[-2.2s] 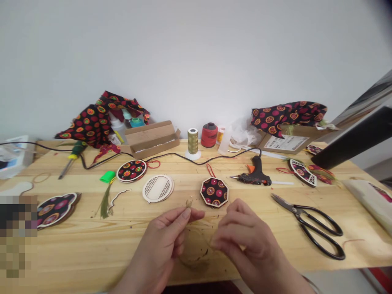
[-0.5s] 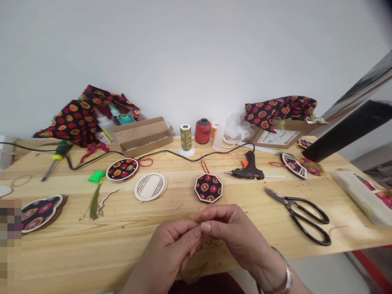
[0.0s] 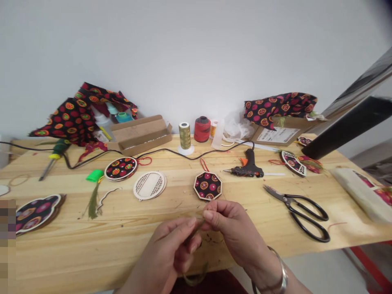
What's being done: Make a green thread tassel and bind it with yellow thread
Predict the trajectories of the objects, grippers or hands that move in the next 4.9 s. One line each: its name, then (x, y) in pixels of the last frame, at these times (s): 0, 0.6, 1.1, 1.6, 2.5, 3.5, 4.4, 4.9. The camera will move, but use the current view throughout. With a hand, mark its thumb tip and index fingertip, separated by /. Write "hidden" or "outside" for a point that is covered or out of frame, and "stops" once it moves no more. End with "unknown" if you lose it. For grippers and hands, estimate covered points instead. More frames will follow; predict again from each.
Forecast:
green thread bundle: (195, 232) (196, 232) (197, 235) (203, 229) (199, 233) stops
left hand: (199, 219)/(205, 234) (198, 224)/(205, 226) (195, 238)/(209, 226) (205, 231)/(212, 240) (201, 228)/(204, 250) (202, 226)/(202, 243) (197, 223)/(194, 252) (198, 224)/(191, 254)
right hand: (202, 212)/(206, 220) (205, 209)/(210, 219) (206, 208)/(212, 218) (206, 207)/(211, 218) (198, 217)/(201, 225) (199, 212)/(203, 224) (197, 220)/(200, 230) (197, 219)/(200, 228)

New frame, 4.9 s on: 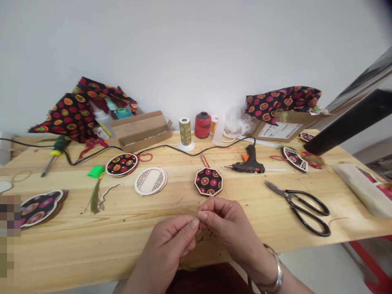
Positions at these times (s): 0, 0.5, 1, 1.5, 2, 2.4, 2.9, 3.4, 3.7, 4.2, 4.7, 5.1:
green thread bundle: (198, 229) (194, 222) (192, 242) (200, 212) (201, 210) (198, 213) (193, 208) (183, 200) (184, 202) (183, 200) (184, 202) (178, 212)
left hand: (199, 218)/(192, 247) (196, 212)/(205, 225) (200, 217)/(199, 240) (194, 220)/(203, 218) (191, 195)/(198, 183) (196, 202)/(201, 191) (188, 199)/(193, 200) (182, 194)/(185, 188) (177, 193)/(179, 193) (163, 191)/(165, 193) (159, 196)/(160, 198) (143, 216)/(145, 214)
right hand: (197, 214)/(201, 222) (203, 205)/(206, 214) (202, 206)/(204, 216) (211, 184)/(215, 195) (196, 187)/(200, 196) (190, 190)/(192, 197) (202, 180)/(187, 176) (185, 210)/(177, 209) (196, 209)/(194, 217) (216, 202)/(215, 210) (221, 197)/(222, 209) (216, 201)/(217, 211)

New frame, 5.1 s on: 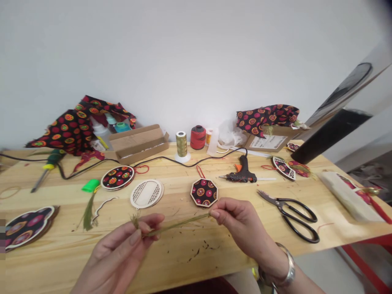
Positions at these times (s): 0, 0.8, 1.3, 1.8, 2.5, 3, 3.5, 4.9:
green thread bundle: (176, 225) (195, 237) (191, 258) (190, 267) (183, 271) (182, 268) (181, 269) (183, 271)
black-handled scissors: (287, 210) (287, 210) (287, 210) (287, 210) (287, 210) (297, 217) (223, 258) (219, 255)
left hand: (141, 230)/(143, 227) (196, 223)/(206, 211) (199, 230)/(208, 236) (199, 232)/(205, 245) (192, 224)/(193, 232) (186, 222)/(188, 227) (188, 227)/(192, 227) (193, 232)/(201, 229)
right hand: (211, 211)/(212, 221) (201, 226)/(200, 245) (201, 232)/(200, 241) (211, 215)/(206, 221) (301, 219)/(297, 209) (296, 229)/(297, 225) outside (222, 287)/outside

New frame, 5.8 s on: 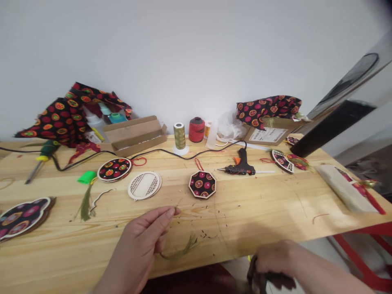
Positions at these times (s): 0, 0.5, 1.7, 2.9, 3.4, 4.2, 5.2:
green thread bundle: (175, 255) (176, 258) (191, 250) (171, 255) (150, 253) (141, 214) (160, 201)
black-handled scissors: (257, 276) (276, 201) stops
thin yellow thread strand: (219, 226) (219, 226) (219, 226) (219, 226) (226, 237) (160, 203) (172, 203)
left hand: (176, 211)/(178, 212) (178, 212)/(180, 213) (187, 218)/(195, 231) (182, 214)/(183, 220) (161, 215)/(163, 213) (144, 195)/(153, 191) (167, 182)/(174, 186)
right hand: (272, 288)/(258, 269) (280, 209)/(280, 198) (196, 220)/(196, 228) (239, 265)/(236, 248) (248, 249)/(241, 256) (163, 202)/(164, 214) (178, 196)/(179, 208)

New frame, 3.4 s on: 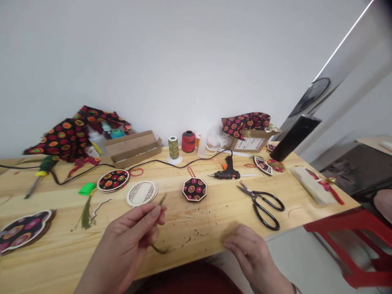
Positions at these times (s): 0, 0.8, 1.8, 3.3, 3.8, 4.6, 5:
green thread bundle: (153, 241) (146, 210) (159, 201) (171, 225) (171, 226) (174, 221) (176, 222)
thin yellow thread strand: (214, 231) (160, 201) (169, 203) hidden hidden hidden hidden
left hand: (161, 211)/(162, 211) (148, 195)/(155, 193) (165, 186)/(171, 189) (177, 202)/(180, 209) (179, 203)/(182, 208) (179, 201)/(183, 206) (182, 205)/(183, 216)
right hand: (232, 239)/(228, 247) (163, 199)/(164, 209) (174, 196)/(175, 205) (180, 200)/(181, 201) (179, 198)/(181, 203) (181, 201)/(181, 204) (181, 203)/(183, 197)

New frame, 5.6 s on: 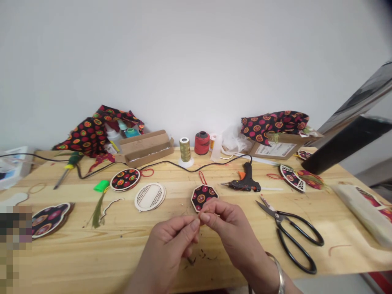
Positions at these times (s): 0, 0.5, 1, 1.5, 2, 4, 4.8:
green thread bundle: (194, 249) (197, 246) (194, 221) (178, 201) (173, 211) (143, 224) (163, 235)
left hand: (200, 219)/(202, 238) (203, 215)/(205, 225) (195, 202)/(199, 205) (182, 195)/(180, 184) (170, 203)/(170, 204) (136, 218)/(133, 227) (160, 217)/(165, 222)
right hand: (200, 216)/(201, 223) (201, 208)/(202, 217) (206, 192)/(197, 189) (184, 203)/(166, 198) (182, 209)/(174, 216) (203, 271)/(190, 279) (163, 242)/(156, 230)

